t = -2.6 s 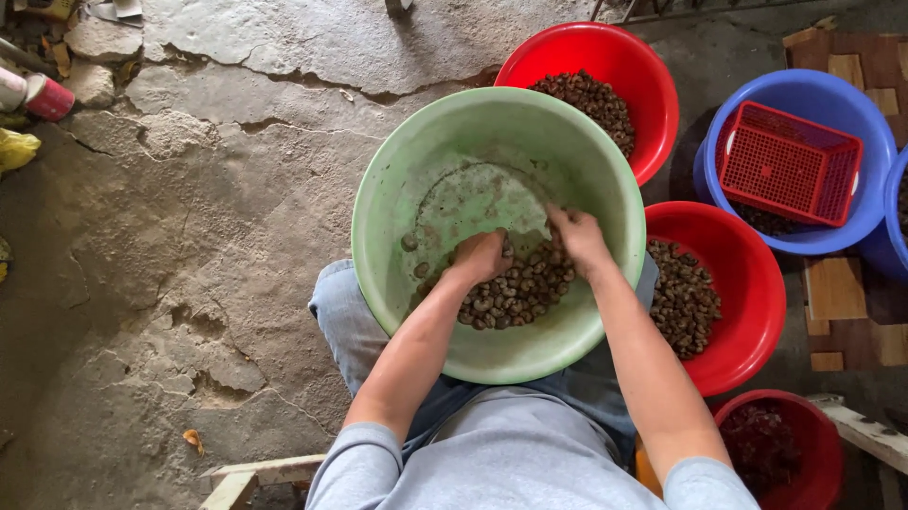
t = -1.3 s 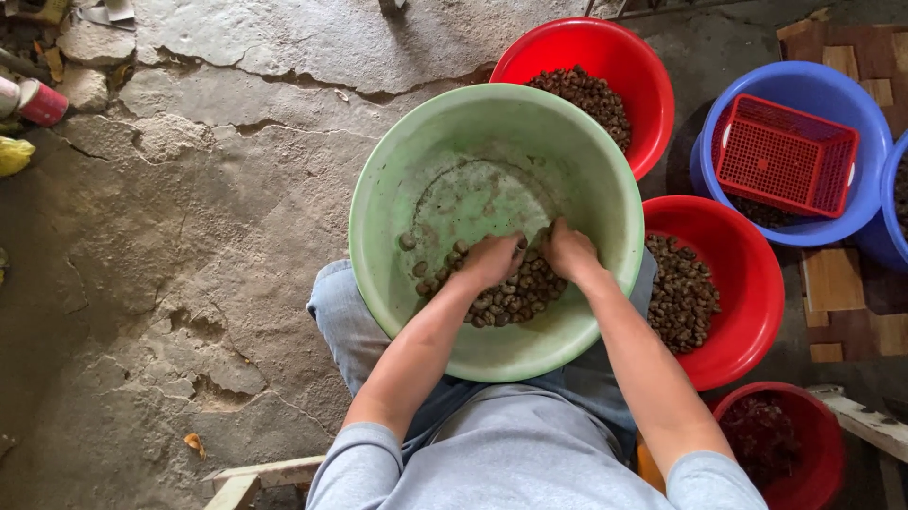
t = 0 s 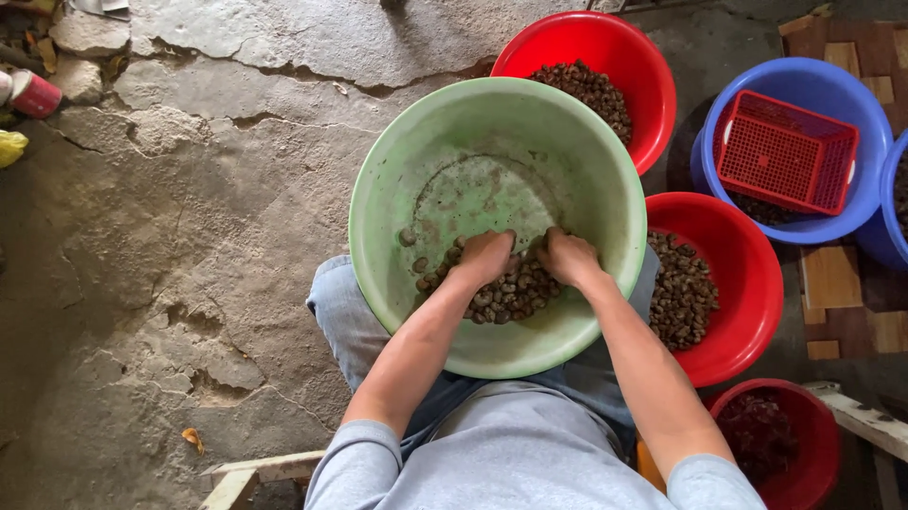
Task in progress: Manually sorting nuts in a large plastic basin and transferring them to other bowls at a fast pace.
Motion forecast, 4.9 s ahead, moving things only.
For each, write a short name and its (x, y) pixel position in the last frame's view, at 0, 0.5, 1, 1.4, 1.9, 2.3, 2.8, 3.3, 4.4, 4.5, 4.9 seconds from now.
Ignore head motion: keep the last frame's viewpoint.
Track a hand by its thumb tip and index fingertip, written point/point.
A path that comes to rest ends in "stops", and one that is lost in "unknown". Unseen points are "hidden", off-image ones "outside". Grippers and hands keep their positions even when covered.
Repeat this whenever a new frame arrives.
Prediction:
large green plastic basin: (497, 228) (497, 228) (497, 228) (497, 228) (497, 228) (497, 228) (497, 228) (497, 205) (486, 210) stops
handful of brown cashew nuts: (556, 255) (562, 234) (558, 253) (516, 229) (515, 240) (623, 267) (685, 311) hidden hidden hidden hidden
left hand: (511, 258)/(505, 242) (514, 254)/(511, 247) (511, 255)/(507, 239) (520, 207)/(512, 208) (528, 213)/(528, 206) (495, 188)/(497, 182) (463, 181)/(464, 175) (378, 145)/(364, 121) (374, 165)/(359, 133) (372, 175)/(357, 145) (364, 226)/(337, 197)
right hand: (540, 251)/(551, 240) (560, 198)/(554, 211) (546, 259)/(553, 239) (534, 201)/(513, 223) (524, 202)/(513, 220) (626, 246)/(626, 235) (732, 302)/(728, 302) (623, 252)/(642, 230) (577, 138)/(571, 102) (573, 132)/(566, 97) (558, 138)/(566, 92)

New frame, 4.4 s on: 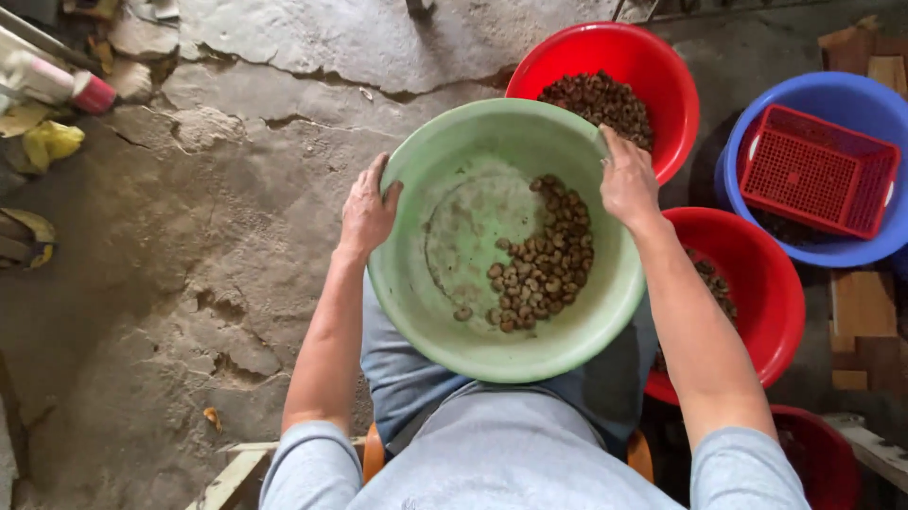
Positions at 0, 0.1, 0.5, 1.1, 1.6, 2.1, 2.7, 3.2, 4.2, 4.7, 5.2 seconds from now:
large green plastic basin: (508, 241) (509, 246) (504, 251) (507, 253) (508, 261) (510, 250) (498, 254) (499, 245) (498, 264) stops
left hand: (398, 192)/(384, 160) (395, 203)/(382, 172) (384, 255)/(360, 225) (394, 315)/(361, 293) (496, 314)/(492, 295) (512, 304)/(516, 291) (483, 254)/(481, 245) (494, 254)/(502, 242) (527, 252)/(526, 247) (530, 270)/(533, 247) (530, 264)/(522, 253)
right hand: (608, 170)/(603, 133) (603, 164)/(598, 129) (586, 173)/(597, 126) (632, 244)/(649, 202) (614, 202)/(616, 159) (643, 236)/(653, 197) (629, 220)/(640, 197) (620, 217)/(622, 203) (575, 283)/(566, 268) (576, 262)/(584, 246) (571, 256)/(578, 243)

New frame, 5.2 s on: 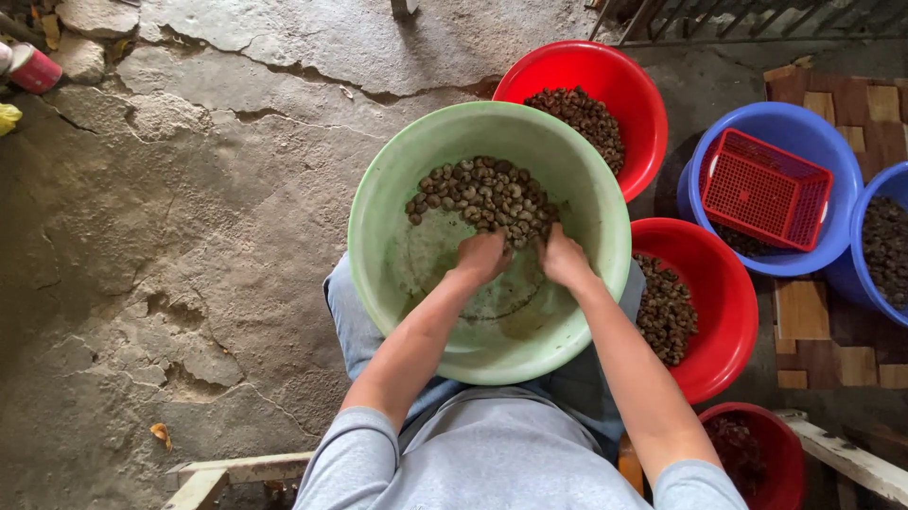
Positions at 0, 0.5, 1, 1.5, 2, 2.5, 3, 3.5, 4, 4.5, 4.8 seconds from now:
handful of brown cashew nuts: hidden hidden hidden hidden (520, 251) (519, 239) (548, 218) (541, 227) (517, 224) (494, 236) (492, 239)
left hand: (507, 250)/(499, 240) (491, 210)/(495, 220) (484, 224)/(484, 217) (493, 240)/(494, 226) (494, 240)/(492, 230) (478, 205)/(486, 216) (484, 223)/(476, 206) (484, 226)/(477, 219) (460, 237)/(459, 233) (464, 240)/(460, 239) (470, 226)/(459, 235)
right hand: (546, 243)/(551, 232) (530, 216)/(534, 225) (513, 243)/(526, 232) (534, 208)/(533, 223) (519, 257)/(516, 226) (509, 241)/(512, 228) (556, 187)/(541, 202) (542, 196)/(536, 216) (506, 223)/(510, 217) (497, 236)/(491, 222) (491, 240)/(490, 220)

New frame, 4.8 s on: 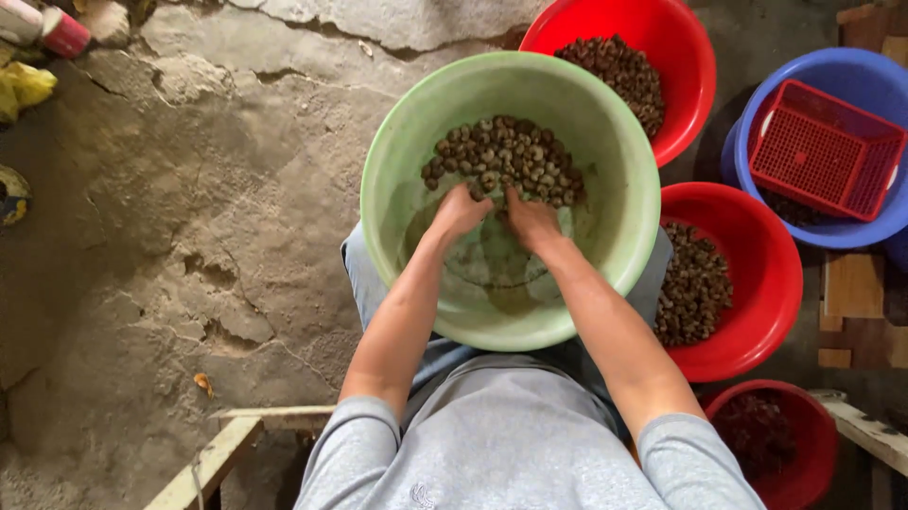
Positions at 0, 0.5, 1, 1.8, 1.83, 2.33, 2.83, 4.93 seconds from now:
handful of brown cashew nuts: (514, 213) (505, 221) (522, 219) (733, 302) (729, 300) hidden hidden hidden
left hand: (489, 201)/(478, 210) (485, 171)/(485, 172) (516, 219)/(510, 199) (498, 303)/(503, 292) (499, 302)/(504, 292) (485, 318)/(490, 299) (474, 313)/(477, 304) (488, 378)/(485, 361)
right hand: (513, 214)/(513, 193) (505, 191)/(499, 205) (530, 181)/(527, 203) (774, 298)/(757, 291) (765, 298)/(767, 301) (593, 251)/(587, 212) outside (697, 196)/(694, 188)

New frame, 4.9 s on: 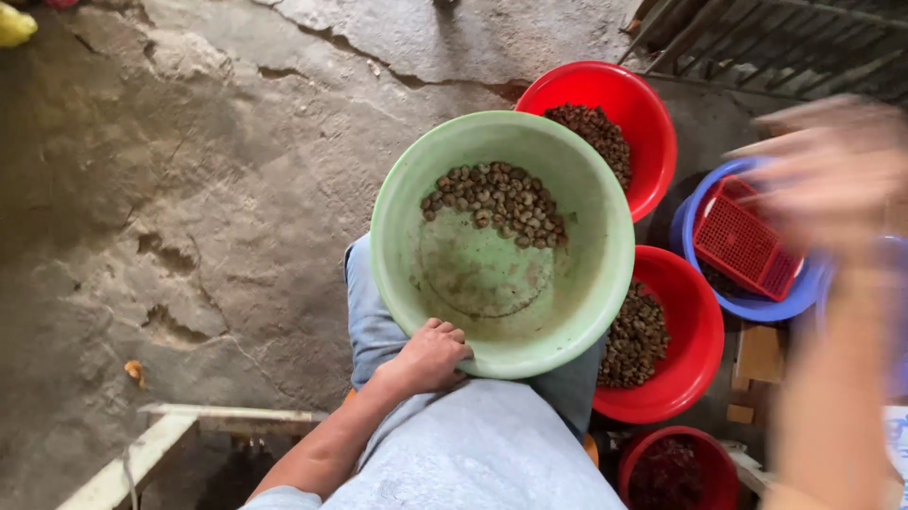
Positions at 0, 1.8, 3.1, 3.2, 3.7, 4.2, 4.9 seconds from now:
left hand: (460, 373)/(460, 356) (476, 201)/(478, 193) (472, 201)/(454, 195) (471, 181)/(456, 185) (474, 186)/(476, 178) (497, 220)/(489, 215) (483, 193)/(486, 209)

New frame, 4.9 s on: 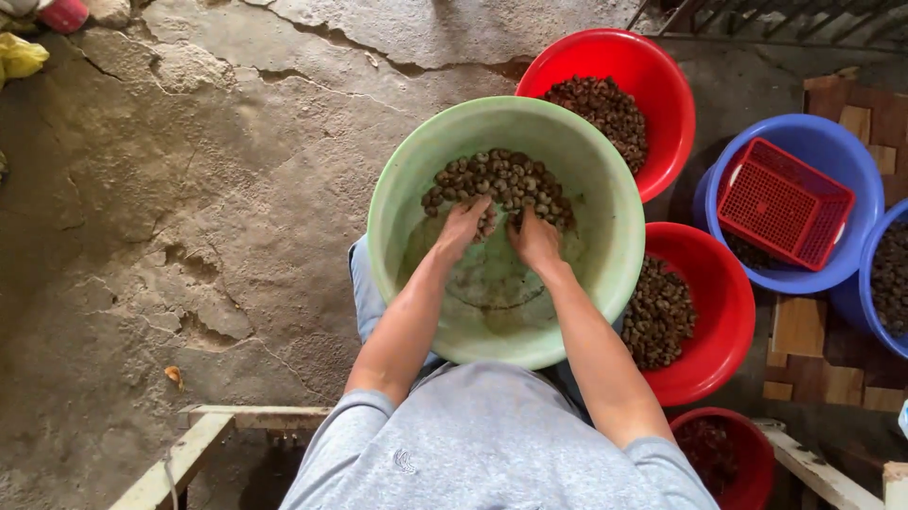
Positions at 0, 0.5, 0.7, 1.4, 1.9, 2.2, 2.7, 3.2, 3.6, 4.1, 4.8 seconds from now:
handful of brown cashew nuts: (519, 227) (529, 223) (539, 225) (546, 224) (560, 225) (556, 224) (535, 239) (509, 236) (511, 230) (682, 274) (661, 313)
left hand: (488, 200)/(493, 215) (498, 209)/(499, 221) (499, 203)/(501, 217) (472, 184)/(481, 182) (429, 183)/(431, 182) (430, 208)/(424, 195) (458, 200)/(462, 207) (497, 201)/(499, 201) (514, 213)/(512, 196) (503, 204)/(506, 176) (485, 195)/(487, 191)
right hand: (513, 223)/(526, 213) (517, 221)/(529, 216) (531, 228)/(543, 216) (539, 210)/(544, 207) (570, 189)/(565, 210) (560, 192)/(560, 202) (525, 245)/(538, 232) (512, 212)/(503, 226) (525, 193)/(521, 215) (705, 249)/(684, 245) (680, 298)/(672, 300)

